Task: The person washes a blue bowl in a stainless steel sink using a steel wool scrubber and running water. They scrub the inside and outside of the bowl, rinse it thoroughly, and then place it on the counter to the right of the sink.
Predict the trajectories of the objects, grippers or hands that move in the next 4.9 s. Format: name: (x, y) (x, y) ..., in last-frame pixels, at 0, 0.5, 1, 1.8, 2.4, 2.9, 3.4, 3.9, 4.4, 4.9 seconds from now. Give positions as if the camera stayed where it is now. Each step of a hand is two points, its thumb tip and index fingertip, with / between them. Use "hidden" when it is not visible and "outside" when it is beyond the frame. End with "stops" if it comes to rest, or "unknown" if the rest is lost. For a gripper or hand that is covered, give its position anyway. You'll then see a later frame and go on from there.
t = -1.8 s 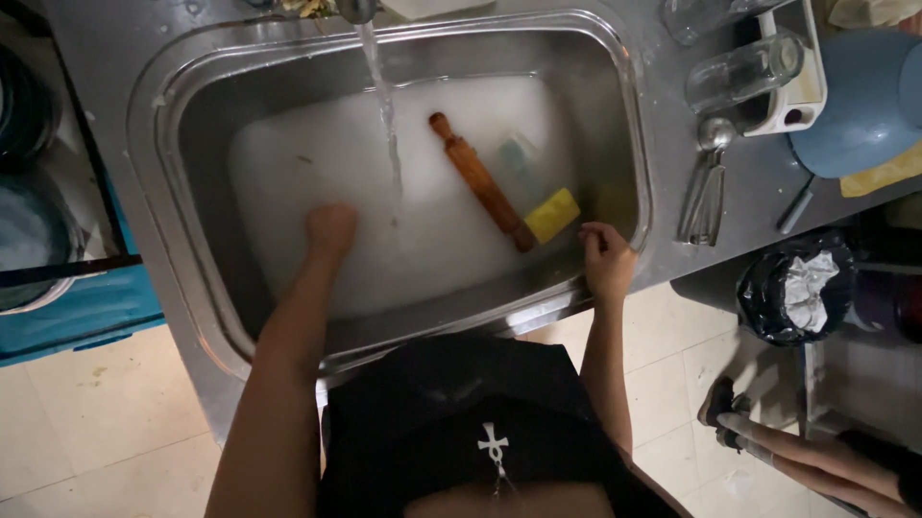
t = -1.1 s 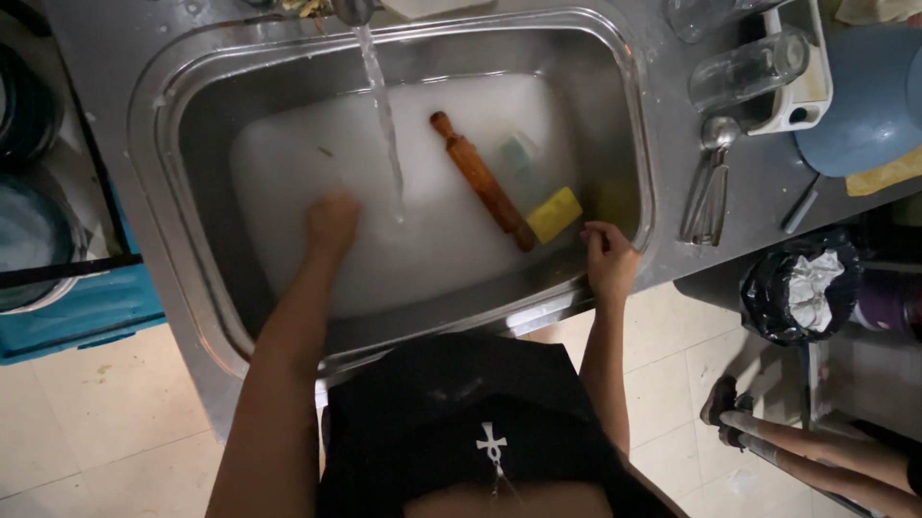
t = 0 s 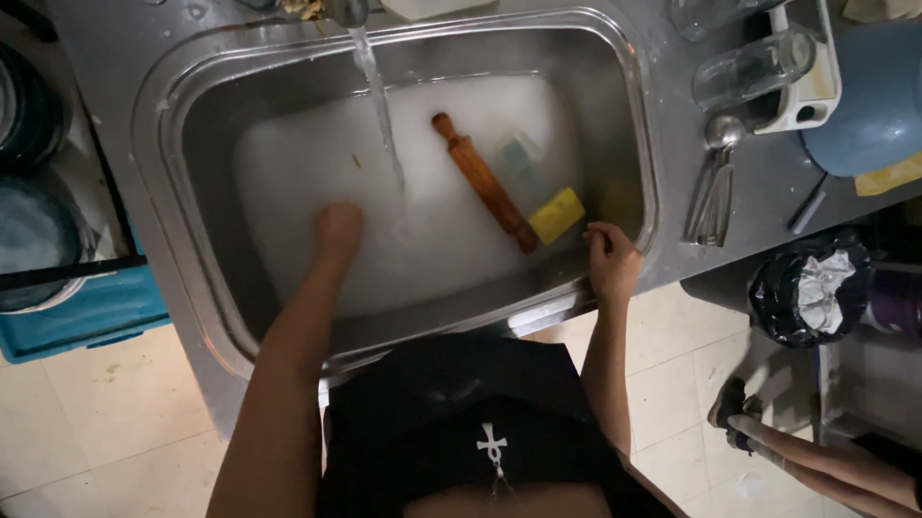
small green-brown food scrap: (356, 161) (356, 161) (365, 188) hidden hidden hidden hidden hidden hidden hidden
left hand: (349, 216)/(351, 225) (350, 202)/(349, 211) (381, 196)/(381, 200) outside (351, 202)/(349, 205) (353, 212)/(351, 222) (345, 198)/(347, 213) (345, 200)/(351, 214) (368, 164)/(359, 179) (318, 4)/outside

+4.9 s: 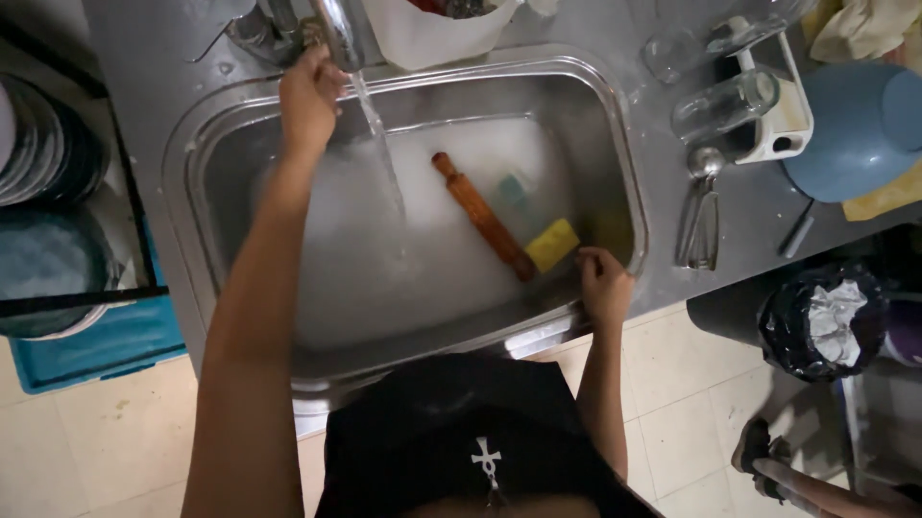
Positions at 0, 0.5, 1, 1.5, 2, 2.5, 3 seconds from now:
left hand: (331, 68)/(343, 53) (334, 72)/(322, 74) (312, 78)/(312, 70) (346, 200)/(341, 203) (365, 243)/(363, 248) stops

